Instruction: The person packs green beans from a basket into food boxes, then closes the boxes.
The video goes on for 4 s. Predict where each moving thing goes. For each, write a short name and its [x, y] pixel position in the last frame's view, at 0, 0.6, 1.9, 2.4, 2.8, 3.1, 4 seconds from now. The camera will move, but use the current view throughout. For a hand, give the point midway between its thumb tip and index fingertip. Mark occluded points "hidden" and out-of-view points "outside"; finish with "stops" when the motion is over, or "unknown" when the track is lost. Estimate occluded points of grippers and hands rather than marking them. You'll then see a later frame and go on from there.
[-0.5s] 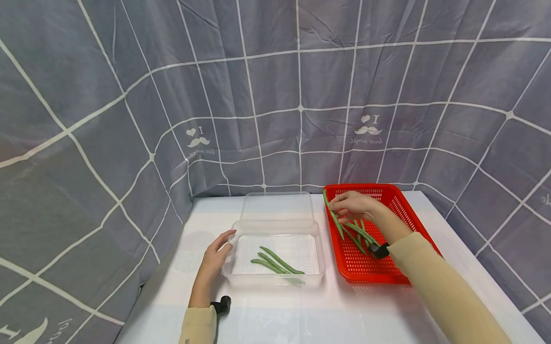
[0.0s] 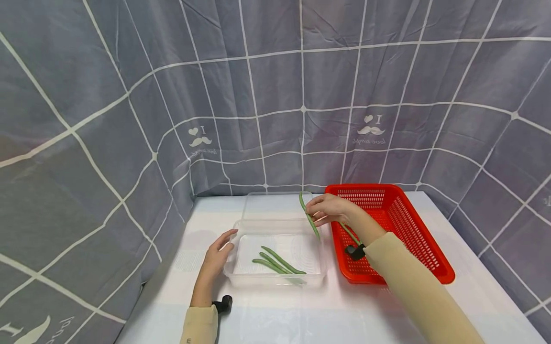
green bean: [309, 217] [283, 243] [278, 260] stops
right hand: [303, 212] [276, 238] [271, 258] [276, 240] [300, 216] [317, 209] [351, 216]

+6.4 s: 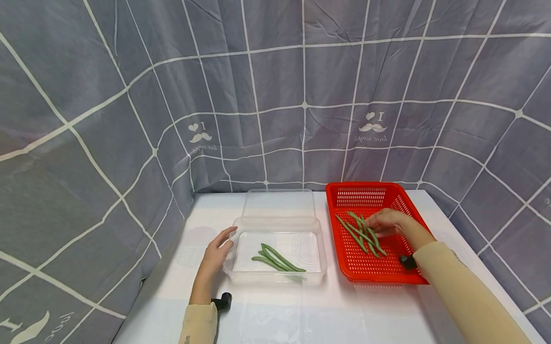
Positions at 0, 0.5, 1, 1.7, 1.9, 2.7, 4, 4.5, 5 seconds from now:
green bean: [366, 227] [359, 213] [342, 210] [316, 214] [308, 217] [283, 240] [276, 262] stops
right hand: [362, 226] [354, 212] [337, 206] [313, 214] [304, 218] [279, 238] [279, 252] [301, 218] [342, 207]

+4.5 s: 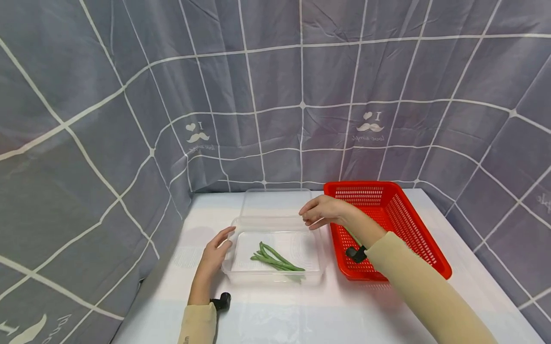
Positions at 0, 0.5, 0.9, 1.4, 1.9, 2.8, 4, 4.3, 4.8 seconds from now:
green bean: [364, 236] [364, 236] [364, 236] [364, 236] [364, 237] [359, 230] [305, 218] [291, 225] [282, 247]
right hand: [299, 217] [340, 206] [353, 212] [361, 226] [359, 234] [353, 226] [300, 216] [287, 224] [276, 246]

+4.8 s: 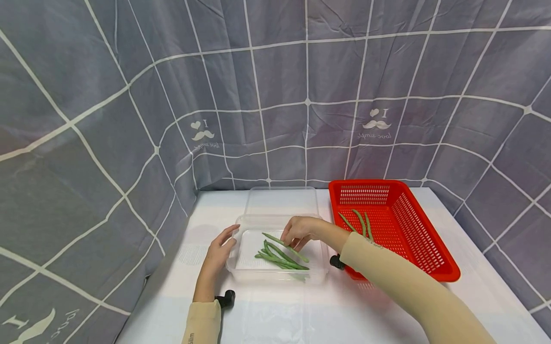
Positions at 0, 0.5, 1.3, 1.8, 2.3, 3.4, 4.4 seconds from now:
green bean: [286, 246] [285, 255] [278, 267] stops
right hand: [280, 245] [280, 255] [282, 248] [300, 223] [332, 216] [369, 224] [366, 233]

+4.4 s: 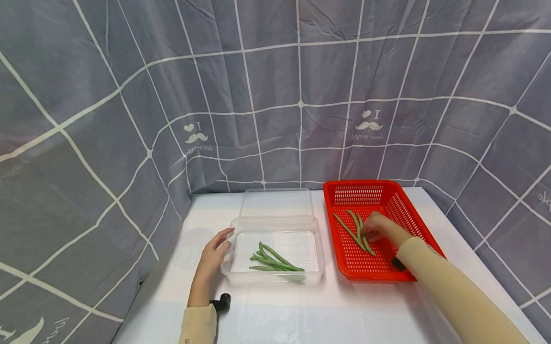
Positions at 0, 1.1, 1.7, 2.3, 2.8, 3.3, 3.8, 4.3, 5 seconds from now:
green bean: [364, 236] [349, 226] [327, 219] [292, 230] [278, 249] [278, 255] [280, 258] [283, 259] [288, 258]
right hand: [361, 233] [346, 219] [321, 212] [286, 225] [273, 247] [271, 256] [273, 258] [275, 252] [306, 211]

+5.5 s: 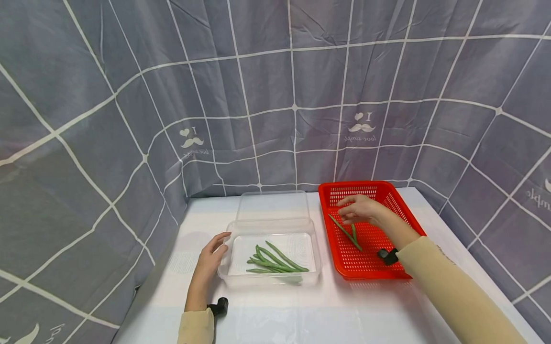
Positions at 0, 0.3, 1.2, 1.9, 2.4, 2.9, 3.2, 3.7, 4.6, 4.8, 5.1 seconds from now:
green bean: [353, 227] [353, 227] [353, 227] [352, 225] [347, 224] [342, 213] [333, 210] [303, 214] [275, 252] [273, 254] [270, 258]
right hand: [336, 210] [347, 212] [352, 224] [348, 229] [344, 223] [338, 210] [328, 205] [298, 209] [269, 250] [268, 254] [268, 260]

